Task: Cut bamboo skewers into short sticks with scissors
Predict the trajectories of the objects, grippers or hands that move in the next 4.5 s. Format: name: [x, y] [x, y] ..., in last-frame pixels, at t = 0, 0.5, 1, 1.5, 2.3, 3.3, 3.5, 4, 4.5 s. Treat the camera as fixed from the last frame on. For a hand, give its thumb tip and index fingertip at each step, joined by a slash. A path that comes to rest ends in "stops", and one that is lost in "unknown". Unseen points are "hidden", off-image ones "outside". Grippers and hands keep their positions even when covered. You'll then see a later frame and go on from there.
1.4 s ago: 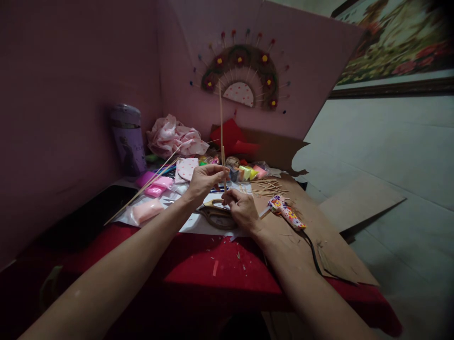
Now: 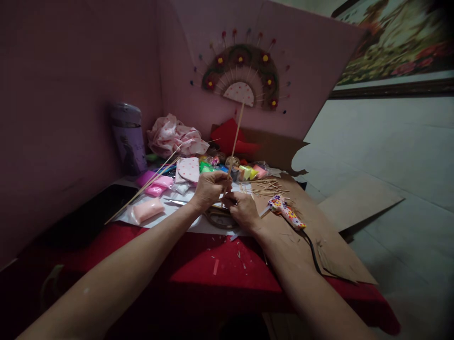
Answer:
gold-handled scissors: [216, 214] [216, 214] [210, 211] [222, 194] [238, 180] [236, 180] stops
bamboo skewer: [234, 151] [221, 137] [210, 126] [183, 111] [224, 144] [235, 156] [235, 156] [234, 159] [234, 160]
left hand: [232, 182]/[232, 183] [226, 173]/[225, 173] [216, 163]/[216, 165] [196, 147]/[198, 147] [217, 164]/[213, 171] [218, 171]/[212, 179] [218, 171]/[211, 179] [214, 172]/[207, 179] [213, 173]/[206, 179]
right hand: [223, 199]/[222, 202] [226, 199]/[224, 203] [225, 216]/[219, 209] [237, 200]/[230, 185] [230, 185]/[234, 181] [229, 188]/[232, 181] [231, 187]/[232, 182] [231, 190]/[229, 184] [229, 191]/[228, 185]

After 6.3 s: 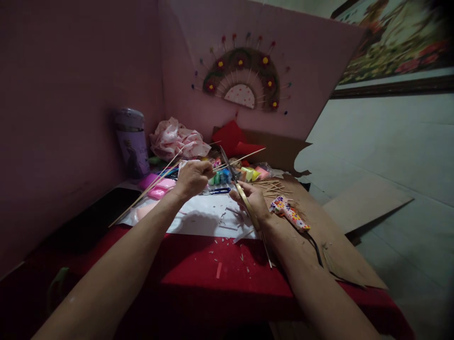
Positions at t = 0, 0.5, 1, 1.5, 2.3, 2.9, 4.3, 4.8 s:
right hand: [229, 192]/[229, 185] [227, 196]/[228, 184] [227, 197]/[228, 185] [228, 194]/[229, 190] [226, 195]/[228, 187] [226, 195]/[228, 190] [222, 199]/[225, 192] [224, 196]/[228, 190]

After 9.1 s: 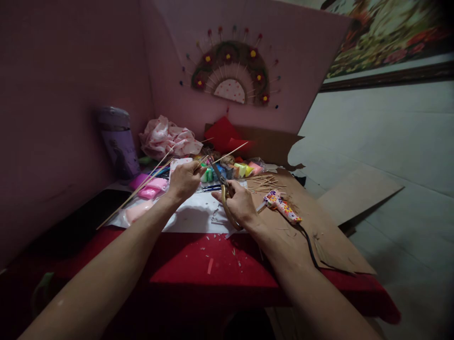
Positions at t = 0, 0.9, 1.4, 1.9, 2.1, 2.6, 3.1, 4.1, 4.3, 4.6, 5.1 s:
gold-handled scissors: [223, 185] [223, 185] [223, 186] [220, 187] [221, 187] [220, 186] [220, 187] [224, 185] [224, 185] [219, 196] [217, 204]
bamboo skewer: [221, 158] [221, 158] [221, 158] [218, 160] [218, 160] [218, 161] [218, 161] [196, 150] [209, 151] [217, 157] [223, 167]
left hand: [205, 169]/[197, 177] [205, 169]/[196, 177] [205, 169]/[197, 177] [205, 170]/[198, 180] [205, 170]/[200, 180] [205, 169]/[199, 179] [204, 170]/[198, 178] [192, 160]/[189, 167] [200, 162]/[196, 169] [206, 167]/[202, 174] [211, 174]/[207, 181]
right hand: [214, 193]/[220, 188] [213, 194]/[220, 189] [213, 194]/[221, 189] [211, 198]/[219, 190] [211, 198]/[218, 190] [211, 198]/[218, 190] [210, 197]/[218, 188] [216, 194]/[223, 186] [226, 195]/[228, 185] [220, 200]/[219, 190] [218, 195]/[218, 196]

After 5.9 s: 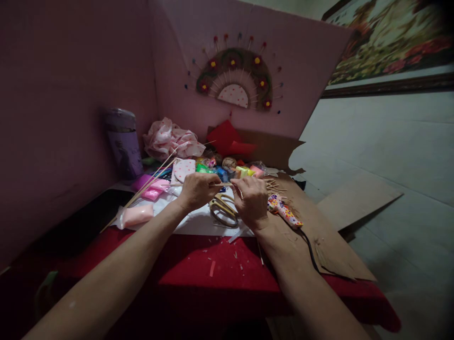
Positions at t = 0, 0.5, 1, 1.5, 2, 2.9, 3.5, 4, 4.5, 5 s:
bamboo skewer: [223, 185] [224, 183] [224, 184] [225, 185] [225, 185] [212, 164] [221, 176] [214, 172] [205, 168] [159, 164]
left hand: [222, 185]/[219, 186] [223, 185]/[216, 188] [222, 185]/[214, 189] [222, 187]/[214, 191] [222, 188]/[214, 192] [219, 167]/[216, 176] [227, 163]/[229, 161] unknown
right hand: [231, 185]/[231, 182] [229, 186]/[228, 185] [228, 187]/[227, 188] [227, 190]/[229, 194] [227, 189]/[228, 193] [266, 169]/[259, 172] [277, 168]/[271, 171] [270, 169]/[267, 170] [266, 180]/[264, 171] [252, 183]/[252, 182]

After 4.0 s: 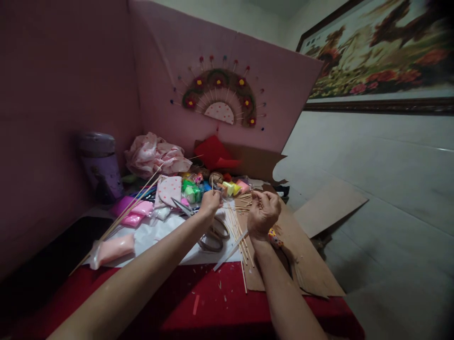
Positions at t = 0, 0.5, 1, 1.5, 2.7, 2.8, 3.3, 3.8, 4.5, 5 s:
gold-handled scissors: [204, 226] [204, 226] [204, 226] [204, 226] [201, 232] [200, 232] [209, 211] [228, 204] [222, 206] [228, 207]
bamboo skewer: [201, 197] [192, 195] [143, 188] [134, 193] [185, 166] [176, 166] [141, 154] [194, 176] [198, 175] [201, 177]
right hand: [255, 194]/[253, 193] [252, 201]/[250, 191] [239, 204]/[239, 202] [234, 207]/[234, 206] [202, 239]/[203, 227] [202, 241]/[200, 225] [210, 220]/[214, 209] [219, 208]/[228, 203] [213, 214]/[220, 203] [215, 210]/[221, 201]

